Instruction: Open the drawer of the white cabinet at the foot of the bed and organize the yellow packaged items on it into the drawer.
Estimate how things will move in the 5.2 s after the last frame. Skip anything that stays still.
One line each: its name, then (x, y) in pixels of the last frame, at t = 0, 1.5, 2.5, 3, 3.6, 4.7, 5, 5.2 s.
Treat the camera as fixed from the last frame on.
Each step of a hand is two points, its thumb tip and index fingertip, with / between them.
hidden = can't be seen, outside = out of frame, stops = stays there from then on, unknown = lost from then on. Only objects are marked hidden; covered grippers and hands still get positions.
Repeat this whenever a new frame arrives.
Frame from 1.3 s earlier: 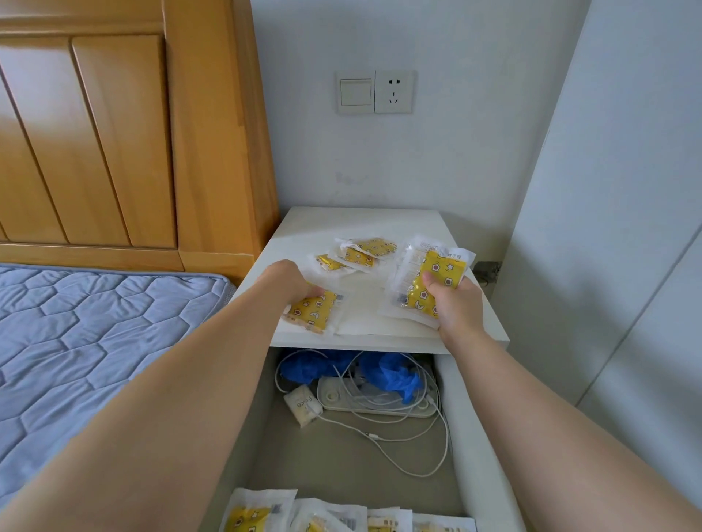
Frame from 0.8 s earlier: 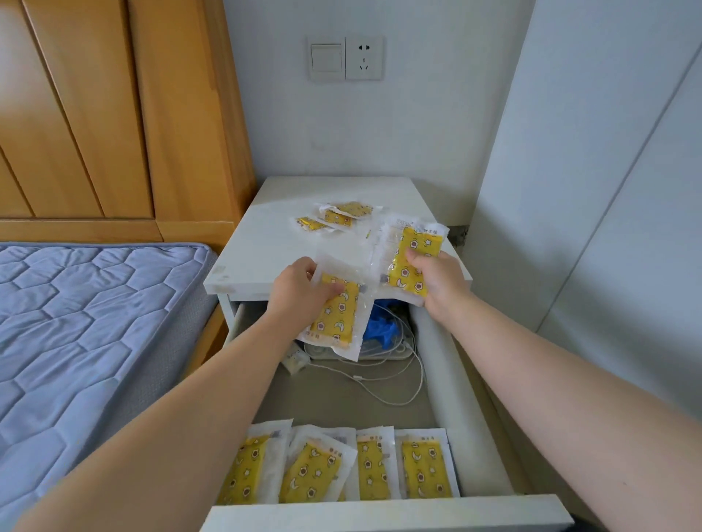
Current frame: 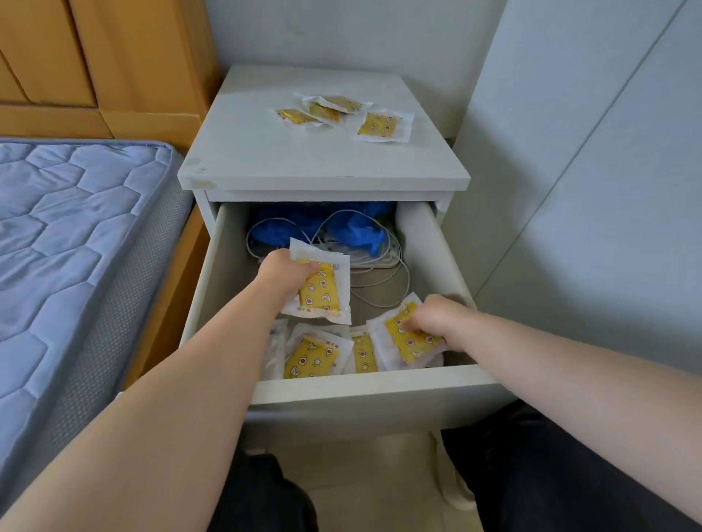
yellow patterned packet: (318, 285) (377, 319) hidden hidden hidden hidden hidden hidden
yellow patterned packet: (411, 332) (396, 301) (371, 365) (371, 374) (368, 370) (376, 333) (376, 333) hidden
yellow patterned packet: (311, 358) (309, 365) (306, 374) (304, 381) (305, 376) (312, 364) hidden hidden
left hand: (316, 261)/(306, 260) (311, 333)/(326, 297) (322, 386)/(338, 333) (319, 401)/(329, 352) (326, 382)/(338, 339) (328, 141)/(333, 132) (311, 140)/(291, 105) (308, 131)/(287, 89)
right hand: (403, 322)/(413, 316) (384, 285)/(380, 284) (364, 376)/(352, 335) (355, 383)/(349, 341) (355, 368)/(351, 331) (393, 158)/(386, 149) (386, 144)/(394, 124) (371, 122)/(383, 100)

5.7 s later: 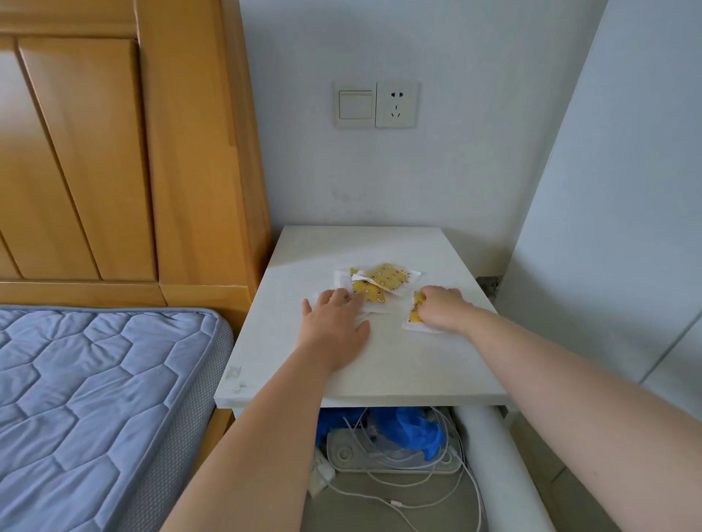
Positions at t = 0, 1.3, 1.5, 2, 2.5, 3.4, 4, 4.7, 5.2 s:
yellow patterned packet: (422, 308) (426, 275) (417, 280) (407, 295) (418, 305) (450, 308) (497, 451) outside outside
pair of yellow patterned packets: (362, 292) (363, 304) (363, 306) (364, 304) (361, 304) (362, 307) (392, 442) (368, 525) outside
left hand: (363, 314)/(362, 288) (361, 309)/(356, 293) (356, 310)/(356, 291) (355, 307)/(356, 288) (354, 308)/(346, 267) (373, 306)/(346, 295) (404, 423)/(386, 412) (359, 500)/(362, 498) (391, 529)/(388, 521)
right hand: (425, 305)/(421, 305) (427, 275)/(426, 271) (414, 278)/(414, 274) (402, 298)/(403, 284) (415, 306)/(422, 299) (442, 301)/(453, 299) (469, 412)/(476, 394) outside outside/(450, 521)

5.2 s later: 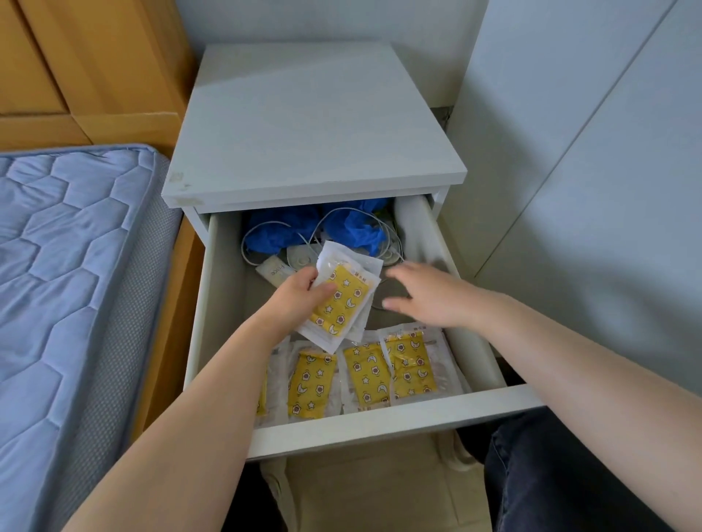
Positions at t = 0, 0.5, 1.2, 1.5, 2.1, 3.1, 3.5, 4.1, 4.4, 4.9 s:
white cabinet drawer: (340, 335) (340, 335) (340, 335) (340, 335) (340, 335) (340, 335) (334, 336) (327, 294) (321, 278) (320, 259)
pair of yellow patterned packets: (340, 298) (359, 300) (362, 373) (363, 373) (364, 372) (427, 385) (427, 385) (427, 385) (427, 385) hidden
left hand: (335, 281)/(334, 279) (349, 300)/(354, 287) (332, 394)/(334, 359) (337, 389)/(341, 350) (343, 357)/(347, 312) (414, 395)/(389, 399) (403, 412)/(401, 387) (379, 311)/(356, 305) (368, 275)/(343, 273) (345, 235)/(324, 155)
right hand: (380, 305)/(381, 274) (365, 276)/(368, 274) (353, 378)/(350, 335) (352, 380)/(348, 332) (353, 356)/(347, 311) (441, 361)/(448, 369) (441, 407)/(456, 398) (417, 302)/(421, 300) (406, 266)/(405, 261) (389, 230)/(399, 151)

